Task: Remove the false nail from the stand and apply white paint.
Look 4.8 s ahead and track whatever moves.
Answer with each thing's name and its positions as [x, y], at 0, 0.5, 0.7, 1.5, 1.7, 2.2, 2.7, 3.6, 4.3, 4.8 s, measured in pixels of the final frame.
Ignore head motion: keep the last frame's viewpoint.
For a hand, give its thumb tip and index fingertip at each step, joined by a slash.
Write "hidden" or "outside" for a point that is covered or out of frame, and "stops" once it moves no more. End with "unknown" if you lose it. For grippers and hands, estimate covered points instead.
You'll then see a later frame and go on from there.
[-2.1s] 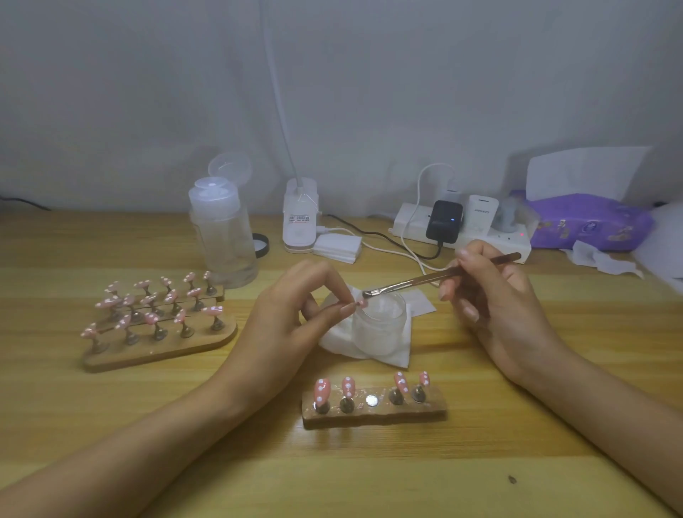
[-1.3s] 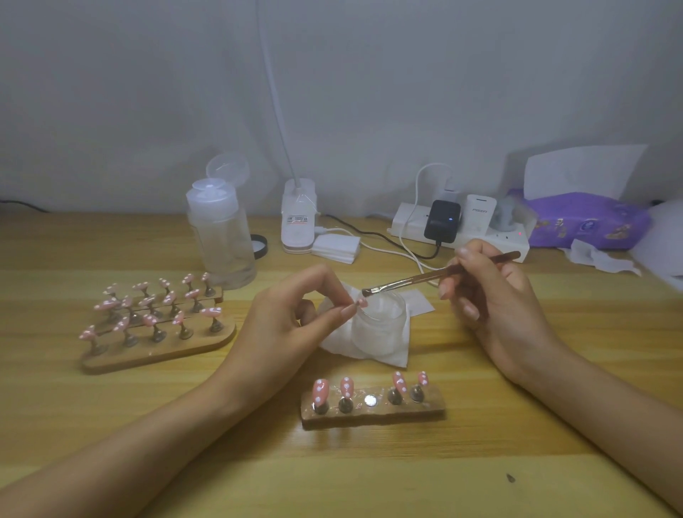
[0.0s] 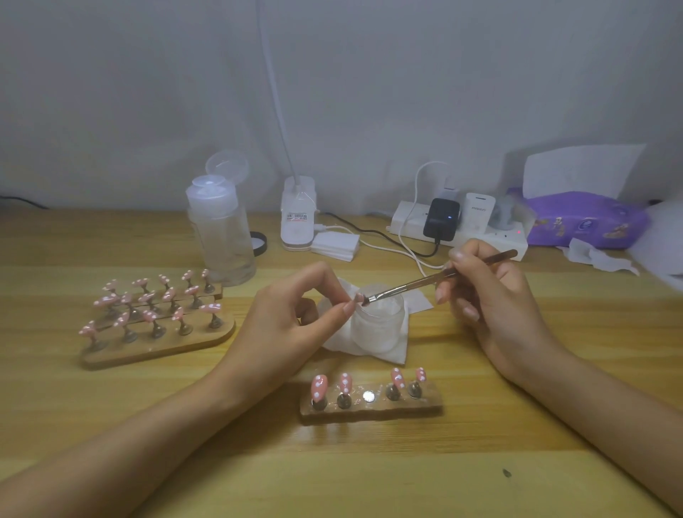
right hand: [448, 246]/[461, 270] [454, 249]/[468, 273] [456, 240]/[459, 266] [454, 241]/[461, 265] [450, 246]/[459, 268] [451, 247]/[459, 269] [451, 246]/[458, 268] [457, 243]/[464, 267] [454, 247]/[462, 270] [462, 241]/[467, 266]

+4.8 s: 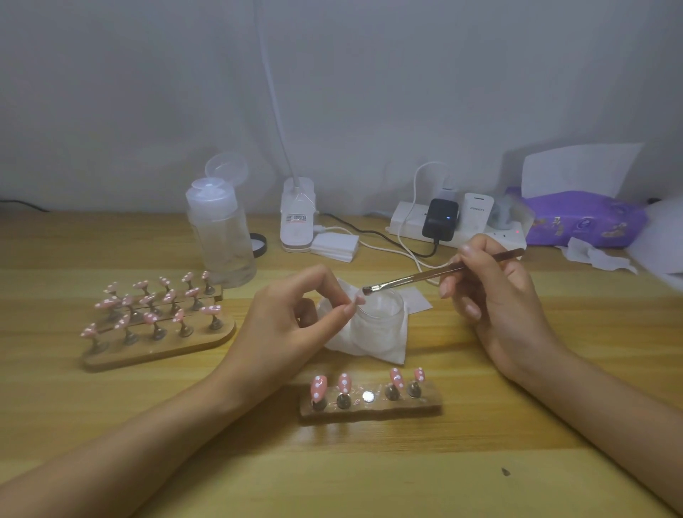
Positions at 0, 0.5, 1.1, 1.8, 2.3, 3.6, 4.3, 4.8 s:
right hand: [459, 241]/[465, 267] [449, 247]/[460, 271] [450, 246]/[459, 270] [452, 244]/[459, 267] [446, 245]/[455, 271] [456, 242]/[456, 266] [452, 243]/[454, 269] [457, 240]/[460, 267]

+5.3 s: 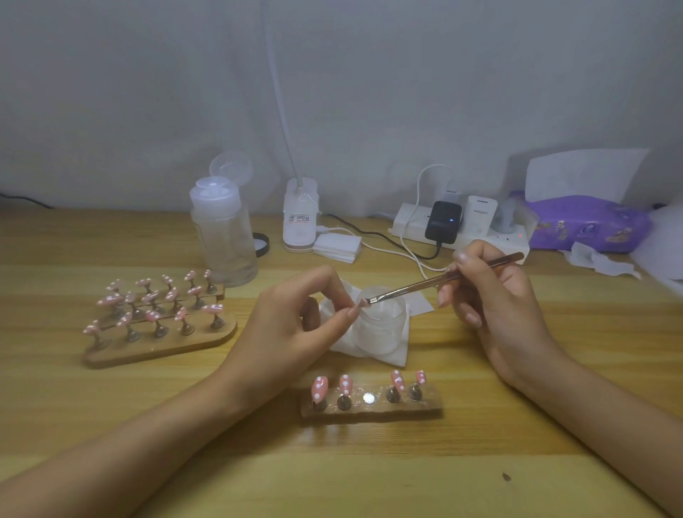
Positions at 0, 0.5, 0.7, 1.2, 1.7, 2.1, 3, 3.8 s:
brown-handled nail brush: [442, 279] [444, 279] [444, 281] [482, 266] [496, 266] [440, 278] [444, 276] [455, 275]
pink false nail on metal holder: [361, 303] [361, 304] [361, 304] [360, 305] [362, 305] [362, 304] [363, 303] [326, 231]
left hand: [362, 309]/[345, 318] [360, 308]/[343, 318] [360, 308]/[343, 319] [362, 309]/[345, 318] [360, 309]/[345, 317] [358, 308]/[347, 312] [359, 309]/[345, 317] [325, 243]/[324, 244]
right hand: [456, 247]/[459, 272] [456, 246]/[463, 275] [457, 250]/[463, 276] [501, 244]/[501, 251] [517, 245]/[516, 247] [467, 243]/[454, 269] [468, 241]/[461, 270] [473, 244]/[471, 269]

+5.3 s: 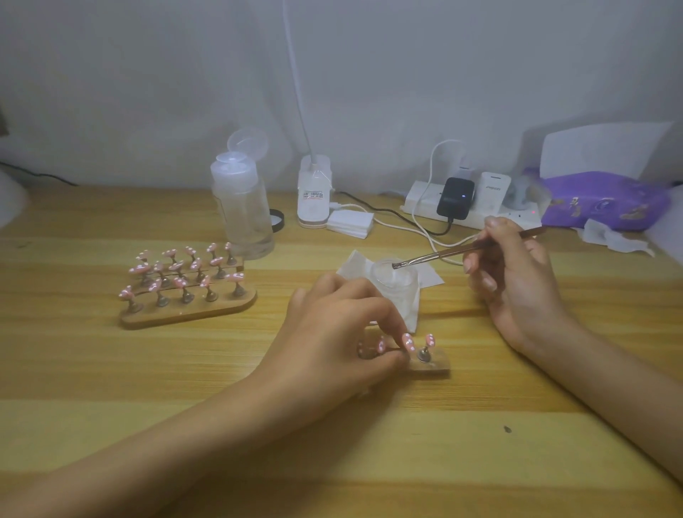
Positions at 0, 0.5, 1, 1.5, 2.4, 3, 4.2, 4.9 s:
brown-handled nail brush: [468, 248] [471, 247] [447, 243] [451, 240] [455, 242] [450, 247] [455, 243] [449, 245]
pink false nail on metal holder: [408, 344] [418, 364] [376, 227] [363, 257] [373, 270] stops
left hand: [415, 356]/[410, 350] [420, 353]/[408, 352] [373, 241]/[368, 240] [359, 264]/[356, 264] [366, 276]/[363, 275] [365, 280]/[359, 281] stops
right hand: [487, 216]/[481, 240] [496, 209]/[489, 238] [441, 208]/[442, 242] [450, 205]/[451, 236] [473, 217]/[477, 236] [462, 219]/[475, 241] [466, 217]/[475, 240] [464, 215]/[470, 241]

